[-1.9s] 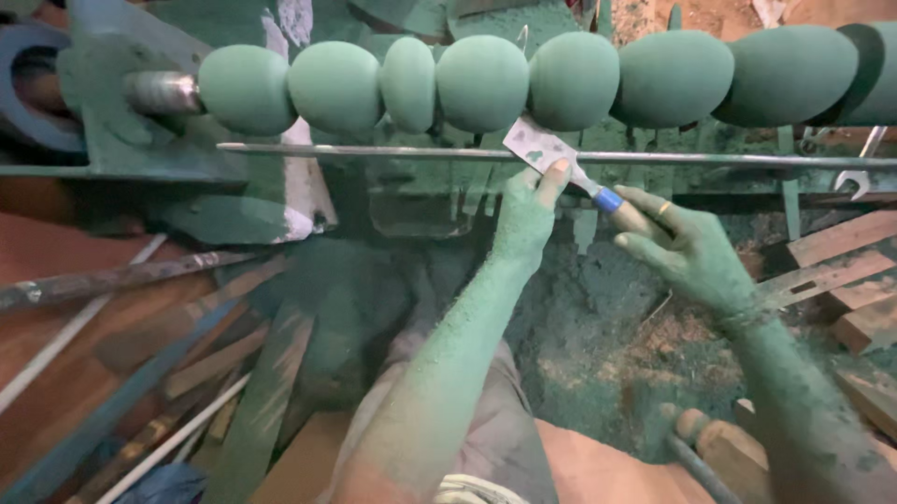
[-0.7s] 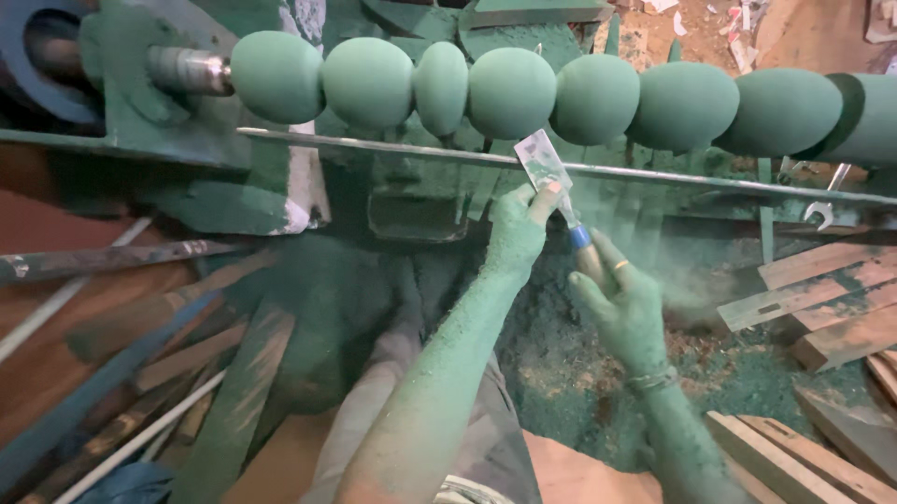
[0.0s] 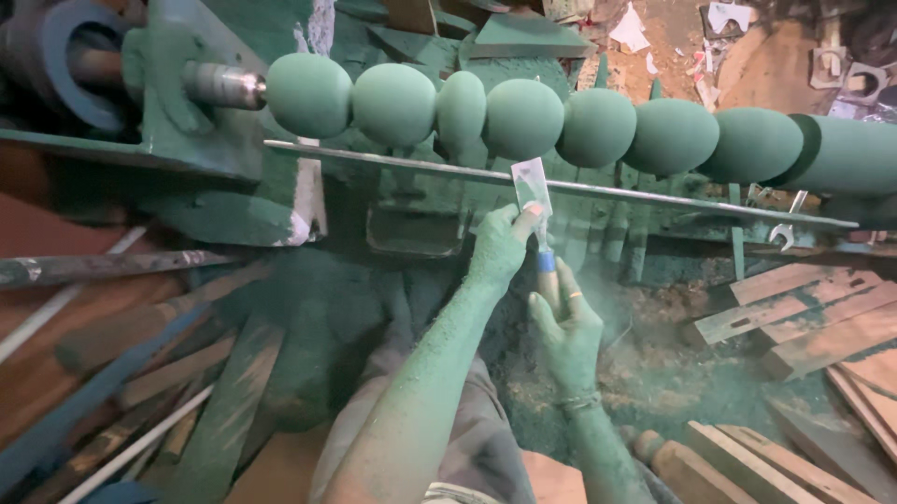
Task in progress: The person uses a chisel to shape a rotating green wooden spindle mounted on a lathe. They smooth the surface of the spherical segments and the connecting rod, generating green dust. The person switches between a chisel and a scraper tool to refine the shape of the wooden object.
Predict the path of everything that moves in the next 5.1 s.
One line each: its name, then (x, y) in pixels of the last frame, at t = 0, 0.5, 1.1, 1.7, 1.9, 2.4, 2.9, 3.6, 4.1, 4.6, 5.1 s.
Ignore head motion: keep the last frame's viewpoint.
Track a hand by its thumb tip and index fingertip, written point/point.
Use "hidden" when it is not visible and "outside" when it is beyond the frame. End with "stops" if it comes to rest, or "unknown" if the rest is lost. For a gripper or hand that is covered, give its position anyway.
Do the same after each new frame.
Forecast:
flat chisel with wooden handle and blue collar: (544, 248) (512, 252) (461, 233) (445, 197) (441, 196) (449, 205) (458, 219) (483, 240) (506, 244) (539, 237) (593, 216)
left hand: (536, 208)/(545, 219) (513, 206)/(520, 223) (484, 192)/(487, 213) (460, 181)/(446, 194) (457, 181)/(448, 189) (464, 191)/(452, 200) (471, 211)/(465, 213) (495, 200)/(495, 224) (513, 206)/(518, 224) (535, 199)/(540, 207) (580, 189)/(584, 197)
right hand: (534, 296)/(558, 259) (486, 299)/(519, 264) (408, 288)/(470, 226) (352, 241)/(399, 217) (347, 242)/(398, 220) (376, 252)/(416, 230) (397, 280)/(445, 223) (450, 308)/(498, 228) (492, 307)/(521, 228) (529, 300)/(563, 232) (610, 273)/(614, 223)

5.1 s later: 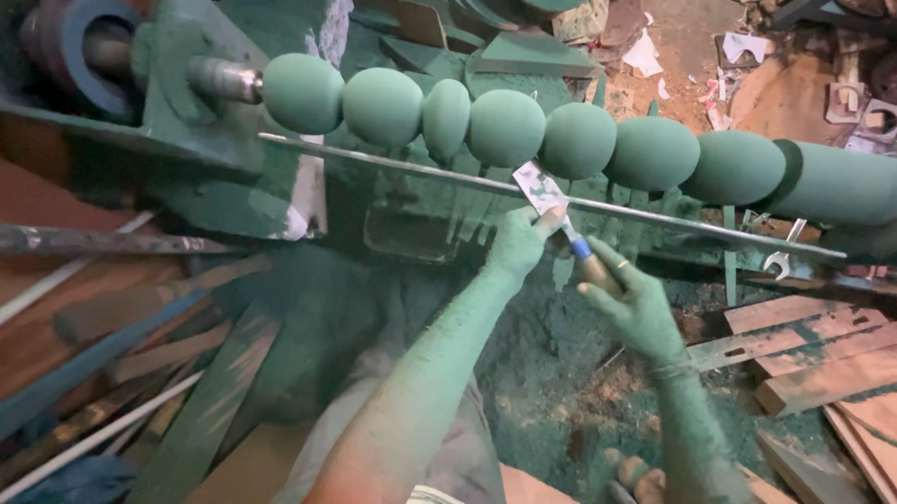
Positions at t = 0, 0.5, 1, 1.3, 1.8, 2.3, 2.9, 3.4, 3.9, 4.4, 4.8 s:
flat chisel with wooden handle and blue collar: (572, 235) (578, 233) (559, 236) (535, 247) (510, 250) (478, 274) (487, 235) (486, 205) (485, 208) (484, 233) (496, 237)
left hand: (560, 207)/(565, 216) (566, 207)/(568, 211) (549, 207)/(554, 218) (533, 212)/(533, 223) (512, 215)/(515, 229) (464, 248)/(483, 261) (518, 209)/(512, 230) (504, 199)/(479, 206) (505, 200)/(482, 208) (514, 205)/(491, 218) (513, 220)/(502, 222)
right hand: (584, 292)/(592, 243) (592, 282)/(601, 233) (562, 288)/(579, 242) (525, 298)/(551, 255) (488, 297)/(519, 262) (466, 327)/(495, 286) (420, 274)/(497, 238) (397, 237)/(408, 227) (421, 249)/(420, 238) (424, 272)/(458, 245) (442, 289)/(474, 254)

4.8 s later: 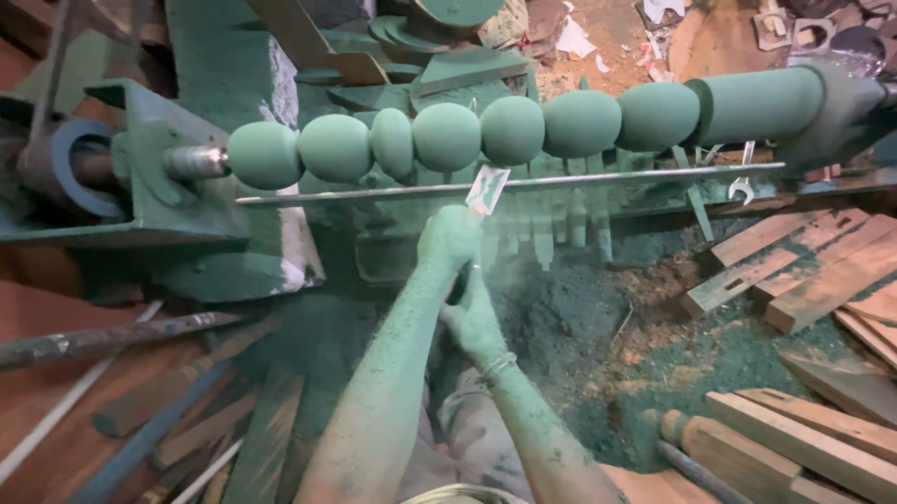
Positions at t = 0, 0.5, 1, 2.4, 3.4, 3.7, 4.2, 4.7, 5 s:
flat chisel with wooden handle and blue collar: (468, 238) (561, 246) (625, 196) (603, 218) (566, 238) (583, 235) (608, 201) (609, 204) (601, 211)
left hand: (481, 218)/(473, 223) (555, 235)/(558, 236) (598, 183)/(607, 188) (580, 196)/(588, 209) (559, 208)/(560, 219) (562, 213)/(570, 218) (579, 186)/(588, 194) stops
right hand: (427, 297)/(451, 258) (566, 305)/(580, 247) (660, 237)/(651, 195) (618, 264)/(632, 225) (565, 287)/(582, 256) (600, 279)/(606, 238) (641, 235)/(637, 199) (634, 241)/(634, 198) (620, 251)/(622, 209)

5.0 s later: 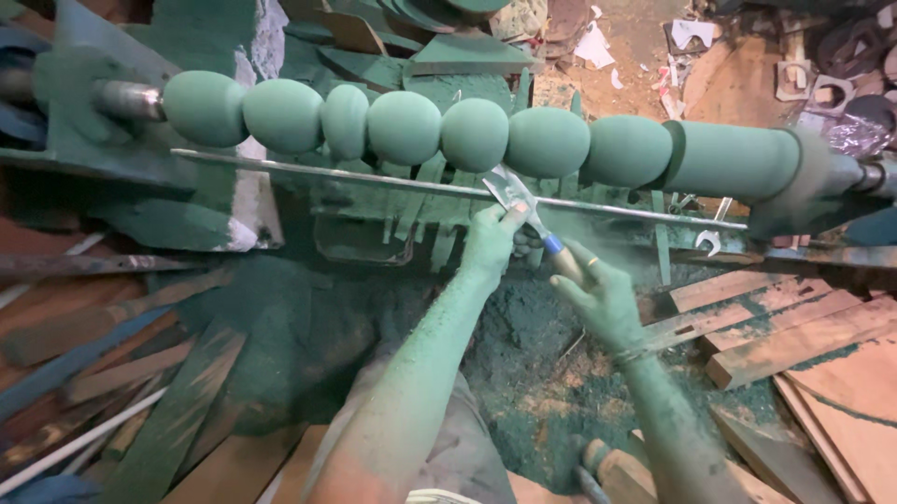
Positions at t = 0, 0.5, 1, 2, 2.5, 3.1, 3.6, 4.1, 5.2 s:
flat chisel with wooden handle and blue collar: (545, 235) (524, 244) (509, 245) (533, 248) (563, 225) (557, 227) (549, 230) (537, 234) (516, 242)
left hand: (523, 205)/(533, 216) (508, 209)/(516, 220) (500, 210)/(505, 227) (512, 220)/(519, 228) (534, 201)/(545, 206) (528, 201)/(536, 203) (525, 199)/(534, 206) (518, 201)/(527, 218) (504, 205)/(511, 222)
right hand: (554, 281)/(566, 238) (521, 290)/(538, 251) (503, 291)/(525, 258) (536, 291)/(552, 255) (581, 264)/(588, 233) (574, 266)/(583, 238) (559, 273)/(574, 246) (541, 276)/(563, 247) (511, 287)/(534, 264)

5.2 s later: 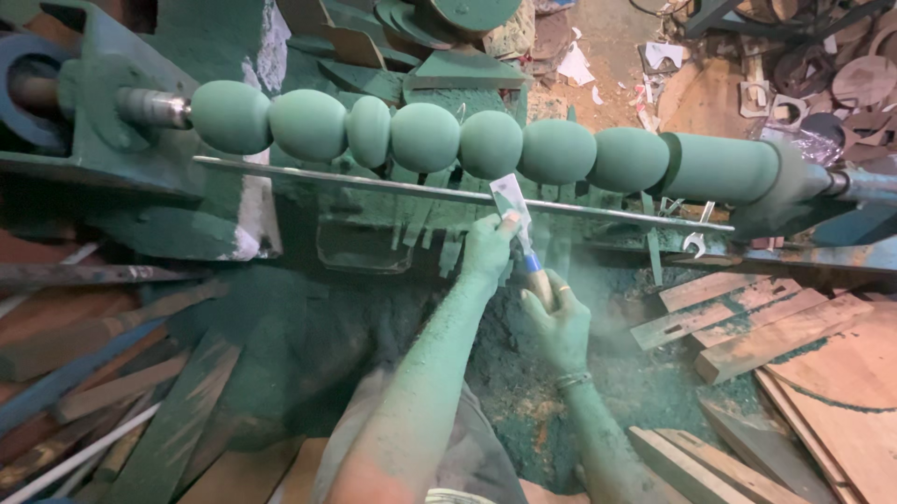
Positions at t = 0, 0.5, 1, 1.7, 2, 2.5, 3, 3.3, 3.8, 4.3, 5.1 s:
flat chisel with wooden handle and blue collar: (527, 251) (521, 254) (510, 256) (493, 264) (502, 288) (568, 237) (570, 231) (567, 230) (560, 237) (538, 249) (512, 257)
left hand: (515, 216)/(520, 231) (510, 217)/(518, 230) (504, 217)/(511, 229) (493, 225)/(499, 234) (471, 252)/(489, 257) (542, 220)/(551, 227) (543, 212)/(551, 220) (543, 211)/(552, 215) (537, 213)/(546, 224) (520, 218)/(531, 225) (505, 221)/(515, 228)
right hand: (525, 293)/(544, 270) (516, 297)/(535, 276) (501, 297)/(520, 277) (474, 300)/(498, 283) (500, 334)/(524, 297) (588, 276)/(594, 242) (591, 268)/(594, 232) (587, 270)/(595, 234) (571, 279)/(584, 242) (540, 293)/(558, 259) (502, 300)/(525, 271)

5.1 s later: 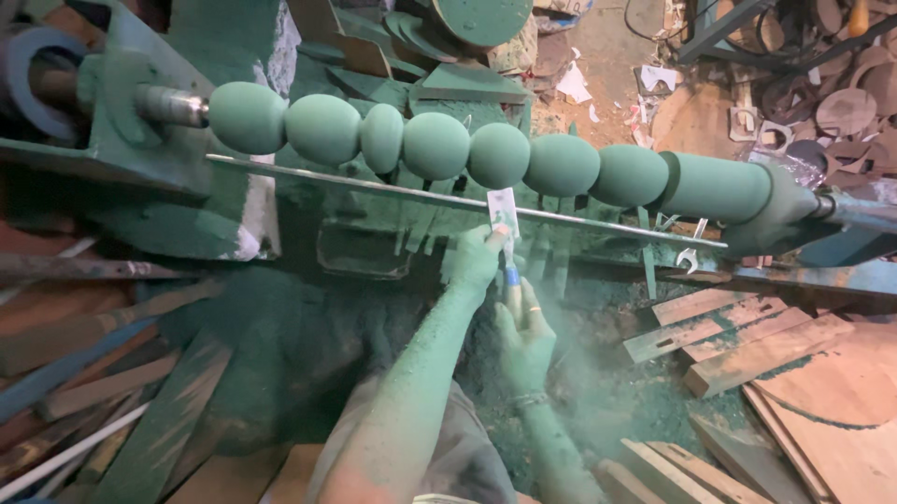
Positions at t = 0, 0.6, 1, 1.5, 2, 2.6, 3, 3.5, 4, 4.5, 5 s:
flat chisel with wooden handle and blue collar: (510, 265) (470, 261) (441, 246) (429, 239) (419, 220) (414, 215) (431, 226) (444, 250) (456, 262) (481, 269) (540, 267)
left hand: (504, 229)/(514, 236) (475, 223)/(482, 237) (463, 211)/(470, 222) (456, 214)/(452, 220) (443, 211)/(438, 210) (439, 207)/(425, 215) (453, 211)/(440, 227) (460, 238)/(452, 243) (473, 232)/(472, 251) (490, 238)/(492, 256) (533, 244)/(536, 240)
right hand: (499, 307)/(522, 279) (441, 298)/(477, 271) (398, 291)/(449, 246) (374, 272)/(424, 234) (352, 250)/(382, 230) (346, 239)/(370, 224) (369, 262)/(397, 246) (404, 296)/(428, 260) (426, 315)/(460, 254) (462, 330)/(491, 261) (547, 319)/(560, 274)

